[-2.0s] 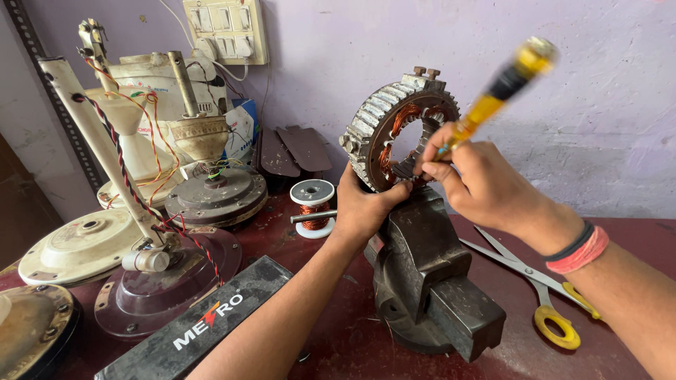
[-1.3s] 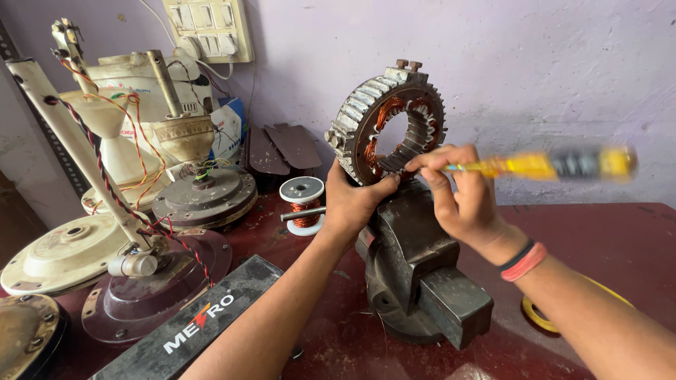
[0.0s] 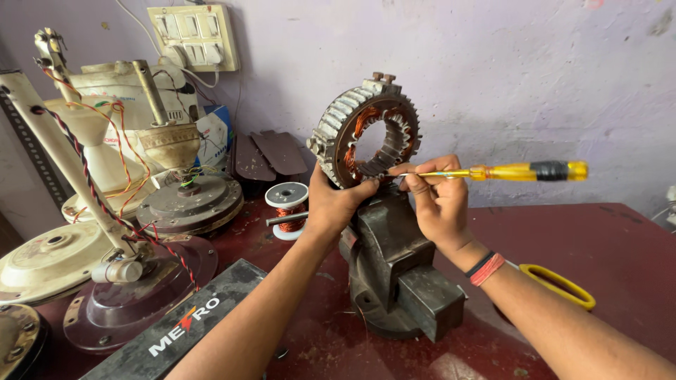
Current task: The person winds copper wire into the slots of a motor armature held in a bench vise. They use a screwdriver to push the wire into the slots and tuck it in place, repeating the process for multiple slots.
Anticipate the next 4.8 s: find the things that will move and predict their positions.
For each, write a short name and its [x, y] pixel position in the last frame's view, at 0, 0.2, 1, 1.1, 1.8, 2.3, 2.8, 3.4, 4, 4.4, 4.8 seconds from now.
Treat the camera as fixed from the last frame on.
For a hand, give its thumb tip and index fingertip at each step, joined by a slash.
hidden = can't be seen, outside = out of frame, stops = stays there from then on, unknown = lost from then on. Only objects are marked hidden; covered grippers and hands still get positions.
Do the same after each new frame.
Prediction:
yellow-handled screwdriver: [491, 172] [489, 157] [528, 112] [478, 123] [468, 163] [446, 142] [475, 144] [461, 148] [460, 142] [517, 154] [394, 196]
right hand: [411, 175]/[424, 171] [414, 170]/[422, 165] [453, 146]/[461, 138] [420, 155]/[431, 150] [392, 171]/[397, 157] [394, 175]/[394, 170] [410, 177]/[406, 146] [398, 175]/[404, 148] [406, 159]/[410, 148] [453, 121]/[453, 134] [416, 199]/[381, 150]

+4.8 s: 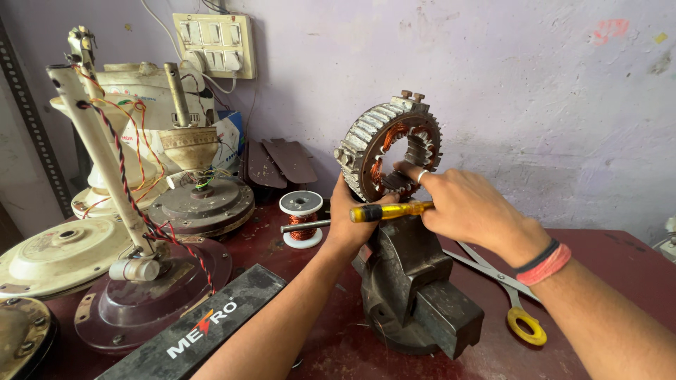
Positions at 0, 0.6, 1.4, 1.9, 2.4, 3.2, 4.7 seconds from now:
yellow-handled screwdriver: [414, 209] [570, 131] [445, 122] [440, 124] [438, 123] [432, 114] [437, 133]
right hand: [436, 213]/[403, 164] [493, 131]/[483, 119] [444, 115]/[391, 129] [438, 124]/[388, 143] [439, 126]/[386, 146] [440, 125]/[393, 138] [427, 186]/[399, 171]

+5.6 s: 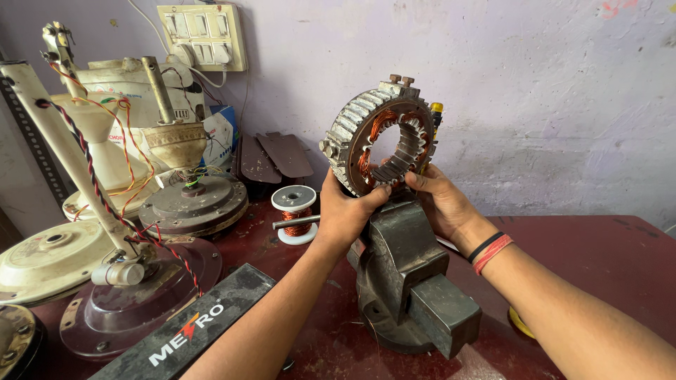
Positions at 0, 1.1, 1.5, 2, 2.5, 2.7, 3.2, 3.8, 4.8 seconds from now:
yellow-handled screwdriver: [435, 120] [430, 109] [430, 108] [427, 106] [429, 106] [429, 105] [429, 106] [430, 110] [433, 165]
right hand: [408, 175]/[391, 163] [410, 177]/[393, 147] [411, 179]/[391, 147] [413, 181]/[390, 150] [405, 176]/[388, 158] [405, 179]/[388, 161] [404, 180]/[390, 153] [399, 181]/[389, 146] [460, 140]/[413, 135]

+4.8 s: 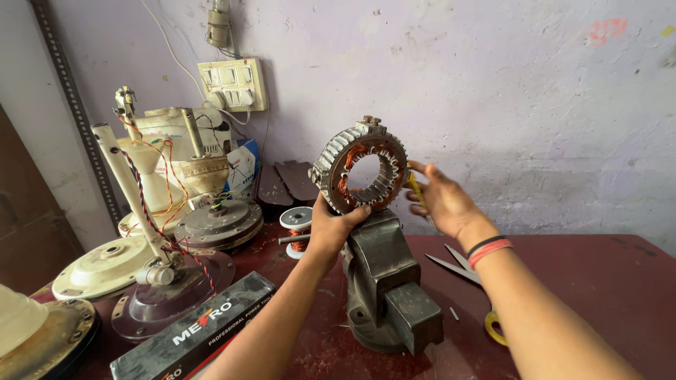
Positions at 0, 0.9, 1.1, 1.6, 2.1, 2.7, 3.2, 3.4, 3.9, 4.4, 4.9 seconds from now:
yellow-handled screwdriver: [416, 190] [610, 108] [616, 108] [441, 160] [397, 237] [391, 242] [411, 240] [421, 235] [416, 229] [418, 233] [463, 218]
ring-shaped motor stator with copper windings: [361, 170] [369, 172] [369, 175] [369, 175] [369, 175] [369, 175] [365, 181] [374, 182] [374, 182] [376, 186] [383, 189]
dark metal bench vise: [386, 279] [386, 279] [386, 279] [394, 284] [395, 285] [395, 285] [400, 285] [394, 280] [387, 277] [381, 276] [396, 280]
left hand: [368, 210]/[352, 188] [358, 217]/[351, 201] [363, 246]/[353, 203] [339, 230]/[354, 212] [329, 205]/[336, 209] [304, 238]/[306, 241] [310, 289]/[296, 283] [323, 306]/[309, 307] [334, 215]/[337, 217] [341, 230]/[334, 244] [399, 290]/[355, 294]
right hand: [433, 171]/[402, 164] [640, 29]/[605, 66] [642, 29]/[613, 66] [400, 174]/[435, 194] [382, 257]/[413, 247] [366, 268]/[403, 254] [409, 265]/[419, 233] [417, 259]/[406, 218] [412, 254]/[441, 234] [419, 248]/[432, 235] [456, 236]/[463, 223]

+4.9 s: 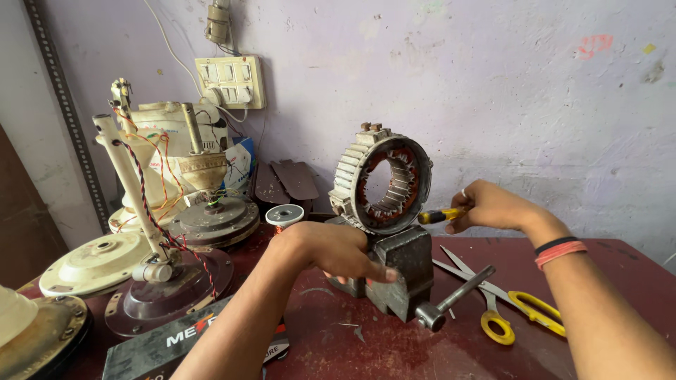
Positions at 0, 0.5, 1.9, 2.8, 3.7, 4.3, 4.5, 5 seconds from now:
yellow-handled screwdriver: [456, 212] [472, 195] [475, 269] [471, 273] stops
dark metal bench vise: [391, 269] [394, 273] [376, 269] stops
left hand: [394, 278]/[352, 283] [411, 251]/[382, 239] [369, 258]/[360, 215] [360, 257]/[376, 203] [349, 265]/[388, 219] [354, 249]/[381, 208] [349, 255]/[384, 218] [348, 264]/[392, 224]
right hand: [450, 230]/[457, 217] [466, 216]/[477, 213] [488, 278]/[495, 272] [422, 269]/[424, 270] [421, 256]/[430, 257] [436, 269]/[448, 267] [434, 275]/[444, 271] [425, 282]/[432, 277]

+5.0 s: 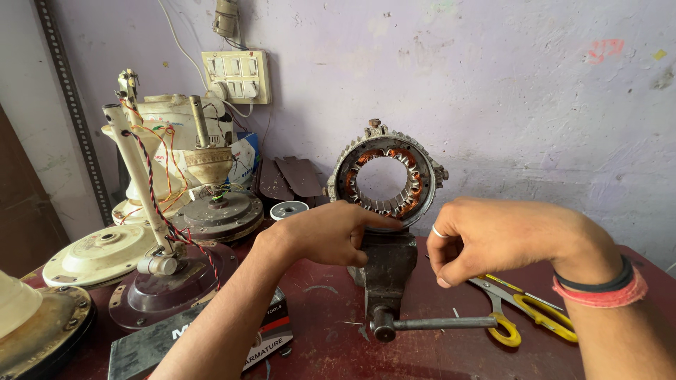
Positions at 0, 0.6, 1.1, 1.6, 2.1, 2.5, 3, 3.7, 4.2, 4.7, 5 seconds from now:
left hand: [357, 263]/[402, 224] [364, 264]/[388, 222] [358, 244]/[395, 204] [375, 214]/[377, 207] [383, 208]/[372, 205] [373, 220]/[372, 201] [372, 223]/[371, 197] [394, 238]/[360, 244] [461, 379]/[401, 365] outside/[489, 355] outside/[524, 343]
right hand: [438, 284]/[444, 279] [410, 212]/[407, 212] [403, 200]/[408, 210] [398, 212]/[407, 221] [398, 216]/[403, 218] [402, 223]/[399, 218] [404, 209]/[395, 210] [426, 232]/[413, 232] [443, 245]/[426, 235] [448, 250]/[431, 239] [454, 252]/[437, 242]

